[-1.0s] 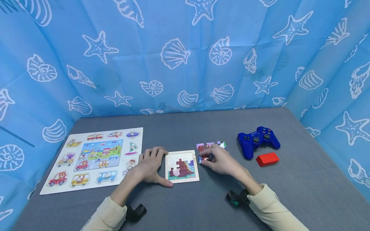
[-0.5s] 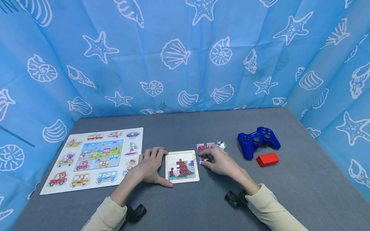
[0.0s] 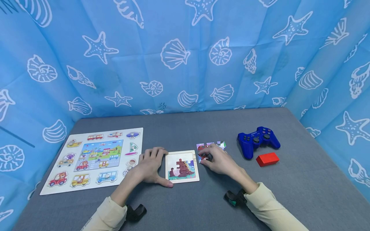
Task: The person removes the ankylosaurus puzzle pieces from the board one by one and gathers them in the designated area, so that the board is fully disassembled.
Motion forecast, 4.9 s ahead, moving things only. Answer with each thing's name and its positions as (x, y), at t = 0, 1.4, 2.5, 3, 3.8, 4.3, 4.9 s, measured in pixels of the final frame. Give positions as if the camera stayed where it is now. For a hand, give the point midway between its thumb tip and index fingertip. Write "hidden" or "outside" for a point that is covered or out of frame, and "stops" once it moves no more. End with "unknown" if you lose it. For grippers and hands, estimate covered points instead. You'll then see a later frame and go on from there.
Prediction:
right hand: (203, 159) (189, 162) (181, 168) (180, 169) (181, 168) (179, 168) (181, 166)

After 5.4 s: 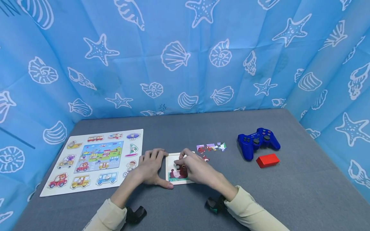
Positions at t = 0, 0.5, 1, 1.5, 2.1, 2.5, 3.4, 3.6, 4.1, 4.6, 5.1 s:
dark red center puzzle piece: (182, 167) (182, 167) (183, 167) (183, 167) (187, 164) (196, 162) (213, 157) stops
right hand: (185, 165) (185, 165) (185, 165) (186, 164) (191, 160) (201, 158) (215, 158) (215, 162) (214, 160) (211, 159) (201, 161)

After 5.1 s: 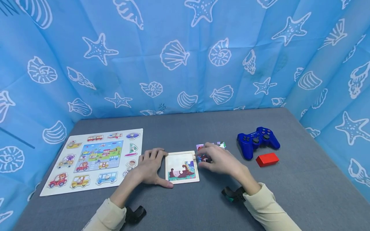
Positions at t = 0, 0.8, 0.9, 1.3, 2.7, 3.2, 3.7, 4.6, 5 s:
blue and purple edge puzzle piece: (190, 165) (190, 165) (190, 165) (190, 165) (190, 164) (200, 161) (215, 157) (226, 157) (225, 157)
right hand: (201, 161) (190, 168) (190, 168) (190, 168) (190, 167) (199, 163) (215, 159) (227, 158) (226, 158)

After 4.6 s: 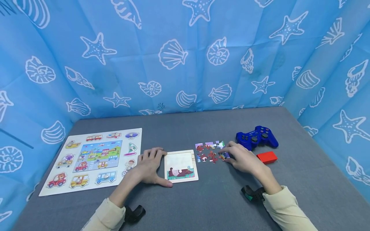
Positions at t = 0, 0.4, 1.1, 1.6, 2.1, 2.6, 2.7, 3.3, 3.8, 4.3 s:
right hand: (225, 157) (225, 157) (220, 156) (214, 155) (192, 160) (174, 172) stops

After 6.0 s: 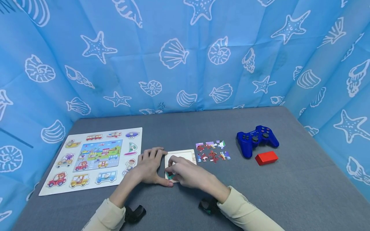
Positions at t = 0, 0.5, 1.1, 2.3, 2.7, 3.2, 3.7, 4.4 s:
green and red corner puzzle piece: (171, 175) (173, 172) (186, 166) (215, 161) (205, 168) stops
right hand: (172, 176) (175, 173) (189, 166) (217, 162) (208, 168) (206, 170) (208, 170) (190, 179)

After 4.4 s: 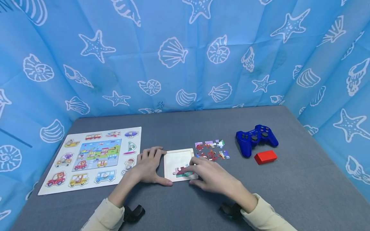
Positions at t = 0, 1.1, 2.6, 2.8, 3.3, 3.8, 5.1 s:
pink, red and green puzzle piece: (180, 173) (180, 173) (182, 171) (189, 169) (209, 163) (214, 164) (213, 166)
right hand: (189, 178) (179, 176) (185, 172) (191, 169) (209, 164) (216, 166) (215, 168)

